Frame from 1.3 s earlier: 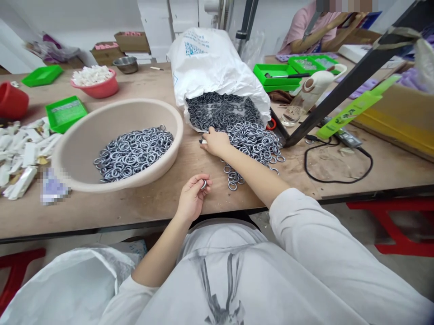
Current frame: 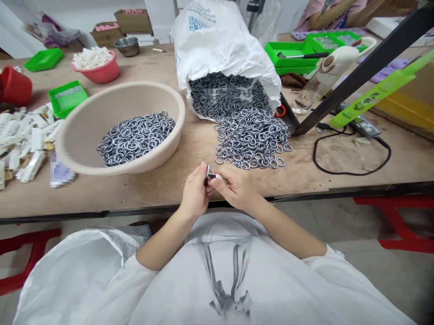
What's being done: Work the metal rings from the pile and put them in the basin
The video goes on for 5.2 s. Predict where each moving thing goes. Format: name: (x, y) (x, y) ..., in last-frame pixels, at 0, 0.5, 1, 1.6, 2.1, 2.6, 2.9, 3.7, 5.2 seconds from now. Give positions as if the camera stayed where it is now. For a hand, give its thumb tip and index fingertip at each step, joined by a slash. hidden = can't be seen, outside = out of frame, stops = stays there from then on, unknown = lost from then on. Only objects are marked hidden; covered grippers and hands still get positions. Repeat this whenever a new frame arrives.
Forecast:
small white-handled knife: (214, 176) (216, 180) (215, 179) (217, 162) (222, 169) (229, 164) (217, 177) (218, 150) (219, 175)
bunch of metal rings: hidden hidden hidden (196, 178) (211, 182) (211, 188) (211, 188) (200, 184) (209, 189)
metal ring: (208, 171) (212, 172) (213, 172) (198, 165) hidden hidden hidden hidden hidden
metal ring: hidden hidden hidden hidden (212, 169) (214, 174) (214, 172) (202, 172) hidden
left hand: (207, 160)/(207, 178) (209, 161)/(210, 179) (212, 161)/(210, 179) (200, 161)/(201, 161) (213, 163)/(213, 173) (215, 165)/(215, 183) (215, 164)/(212, 182) (203, 163)/(205, 173) (215, 166)/(213, 180)
right hand: (213, 179)/(219, 184) (208, 184)/(222, 188) (209, 182)/(224, 190) (218, 163)/(220, 162) (212, 172)/(214, 169) (219, 167)/(219, 174) (214, 181)/(222, 189) (217, 154)/(220, 150) (215, 177)/(223, 187)

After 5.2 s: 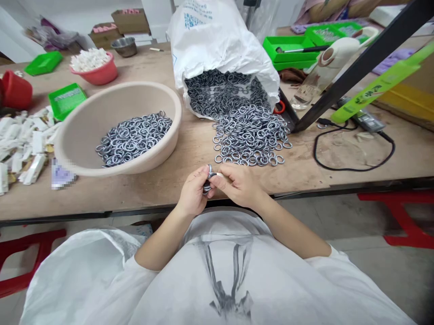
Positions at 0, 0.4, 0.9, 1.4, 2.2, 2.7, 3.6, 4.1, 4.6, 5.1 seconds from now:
small white-handled knife: (216, 174) (216, 176) (214, 159) (224, 163) (213, 176) (218, 146) (216, 160) (216, 175) (216, 139) (220, 158)
bunch of metal rings: (206, 188) (206, 188) (194, 183) (209, 189) (206, 188) (199, 182) (207, 186) (205, 188) (198, 184) (204, 184)
metal ring: (210, 170) (210, 170) (198, 169) hidden hidden hidden hidden hidden hidden hidden
metal ring: hidden hidden hidden (213, 173) (208, 171) (203, 171) hidden hidden hidden hidden
metal ring: hidden hidden hidden hidden hidden hidden (210, 173) (210, 170) (201, 172) hidden
left hand: (211, 165)/(210, 179) (214, 169)/(211, 182) (201, 171)/(203, 163) (215, 168)/(216, 182) (210, 165)/(209, 179) (205, 166)/(207, 168) (213, 167)/(211, 180) (213, 169)/(209, 179) (204, 171)/(206, 169) (206, 162)/(212, 175)
right hand: (212, 176)/(220, 186) (211, 177)/(222, 189) (216, 159)/(217, 159) (212, 168)/(212, 170) (209, 178)/(219, 188) (215, 151)/(220, 147) (210, 166)/(212, 170) (211, 179)/(221, 187) (214, 145)/(218, 141) (211, 161)/(212, 170)

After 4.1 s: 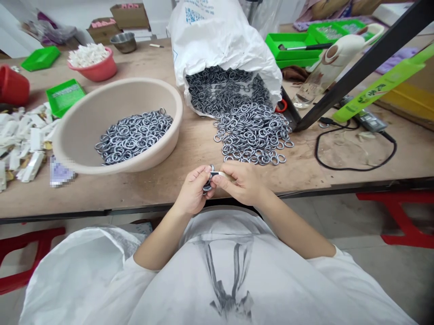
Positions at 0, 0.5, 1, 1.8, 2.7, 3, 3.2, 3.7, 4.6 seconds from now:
small white-handled knife: (217, 173) (217, 137) (222, 156) (216, 176) (219, 129) (223, 158) (218, 167) (211, 174) (218, 133)
bunch of metal rings: (207, 187) (199, 182) (205, 182) (205, 186) (195, 179) (205, 180) (205, 184) (204, 187) (197, 182)
metal ring: (212, 169) (202, 170) hidden hidden hidden hidden hidden hidden hidden
metal ring: hidden hidden hidden hidden (215, 123) (208, 163) (208, 165) (206, 168) (200, 169)
left hand: (214, 167)/(210, 178) (205, 169)/(207, 167) (208, 161)/(213, 173) (213, 168)/(209, 178) (198, 162)/(198, 170) (207, 161)/(209, 168) (209, 163)/(209, 174) (208, 162)/(208, 175) (202, 166)/(205, 164)
right hand: (213, 178)/(222, 186) (215, 143)/(219, 139) (213, 159)/(214, 168) (212, 180)/(221, 187) (214, 135)/(217, 137) (208, 158)/(214, 165) (205, 168)/(207, 163) (205, 179)/(216, 182) (217, 137)/(221, 133)

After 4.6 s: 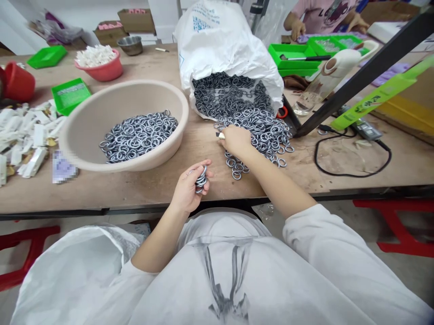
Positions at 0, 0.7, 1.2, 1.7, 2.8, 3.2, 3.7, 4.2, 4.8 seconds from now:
small white-handled knife: (221, 135) (225, 158) (213, 175) hidden (219, 163) (216, 172) (216, 175) (217, 125) (222, 160)
bunch of metal rings: (201, 182) (207, 185) (207, 187) (204, 186) (206, 185) (205, 187) (207, 189) (201, 183) (207, 181)
left hand: (206, 166)/(208, 165) (211, 164)/(211, 177) (212, 163)/(211, 176) (209, 168)/(211, 178) (212, 165)/(212, 175) (213, 166)/(210, 176) (219, 173)/(213, 183) (206, 170)/(209, 165) (210, 162)/(210, 169)
right hand: (220, 140)/(224, 136) (213, 164)/(215, 164) (207, 179)/(220, 185) (221, 135)/(227, 142) (210, 161)/(215, 167) (213, 174)/(227, 184) (215, 175)/(229, 186) (216, 130)/(219, 126) (209, 163)/(214, 167)

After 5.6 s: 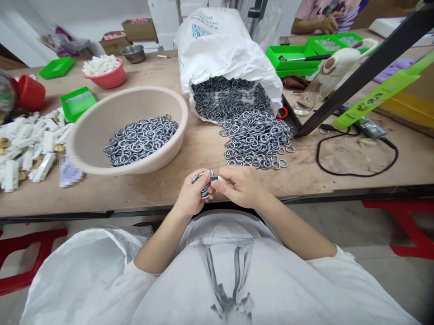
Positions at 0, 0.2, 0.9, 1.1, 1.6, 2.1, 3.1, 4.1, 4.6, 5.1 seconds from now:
small white-handled knife: (216, 178) (215, 177) (218, 129) (220, 131) (220, 166) (222, 170) (231, 164) (219, 176) (214, 164) (210, 154)
bunch of metal rings: (205, 190) (204, 191) (192, 185) (192, 183) (209, 186) (208, 187) hidden hidden hidden hidden
metal ring: (211, 172) (211, 175) (194, 171) hidden hidden hidden hidden hidden hidden hidden
metal ring: hidden hidden hidden (215, 139) (211, 167) (214, 171) (216, 168) (215, 171) (211, 172) (203, 170)
left hand: (213, 171)/(210, 179) (213, 174)/(208, 182) (196, 169)/(199, 175) (189, 164)/(197, 174) (210, 166)/(216, 176) (216, 173)/(215, 176) (211, 162)/(222, 186) (216, 166)/(211, 184) (213, 166)/(209, 184) (206, 166)/(204, 181)
right hand: (211, 183)/(225, 189) (210, 182)/(219, 191) (219, 131)/(221, 128) (213, 135)/(215, 140) (210, 164)/(208, 171) (214, 169)/(209, 169) (218, 165)/(216, 166) (215, 177)/(227, 188) (221, 160)/(229, 176) (199, 157)/(204, 164)

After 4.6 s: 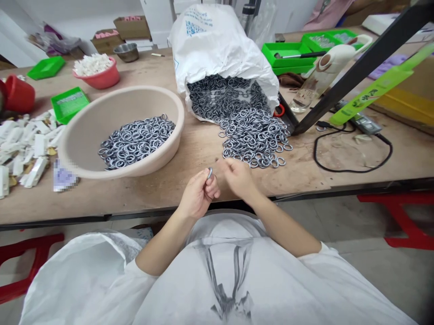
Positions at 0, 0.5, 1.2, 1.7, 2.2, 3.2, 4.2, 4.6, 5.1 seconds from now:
small white-handled knife: (212, 165) (208, 155) (203, 126) (207, 143) (216, 163) (224, 132) (222, 162) (208, 175) hidden
metal ring: hidden hidden hidden (201, 152) (206, 171) hidden hidden hidden hidden
left hand: (212, 166)/(208, 184) (204, 167)/(203, 181) (205, 171)/(209, 167) (199, 167)/(196, 171) (207, 166)/(206, 187) (147, 134)/(150, 115) (204, 162)/(204, 179) (206, 163)/(203, 177) (207, 169)/(206, 184)
right hand: (219, 160)/(228, 176) (197, 157)/(203, 165) (205, 126)/(207, 125) (199, 149)/(206, 155) (207, 167)/(209, 173) (215, 138)/(222, 136) (212, 164)/(211, 168) (205, 178)/(216, 187) (225, 148)/(230, 159)

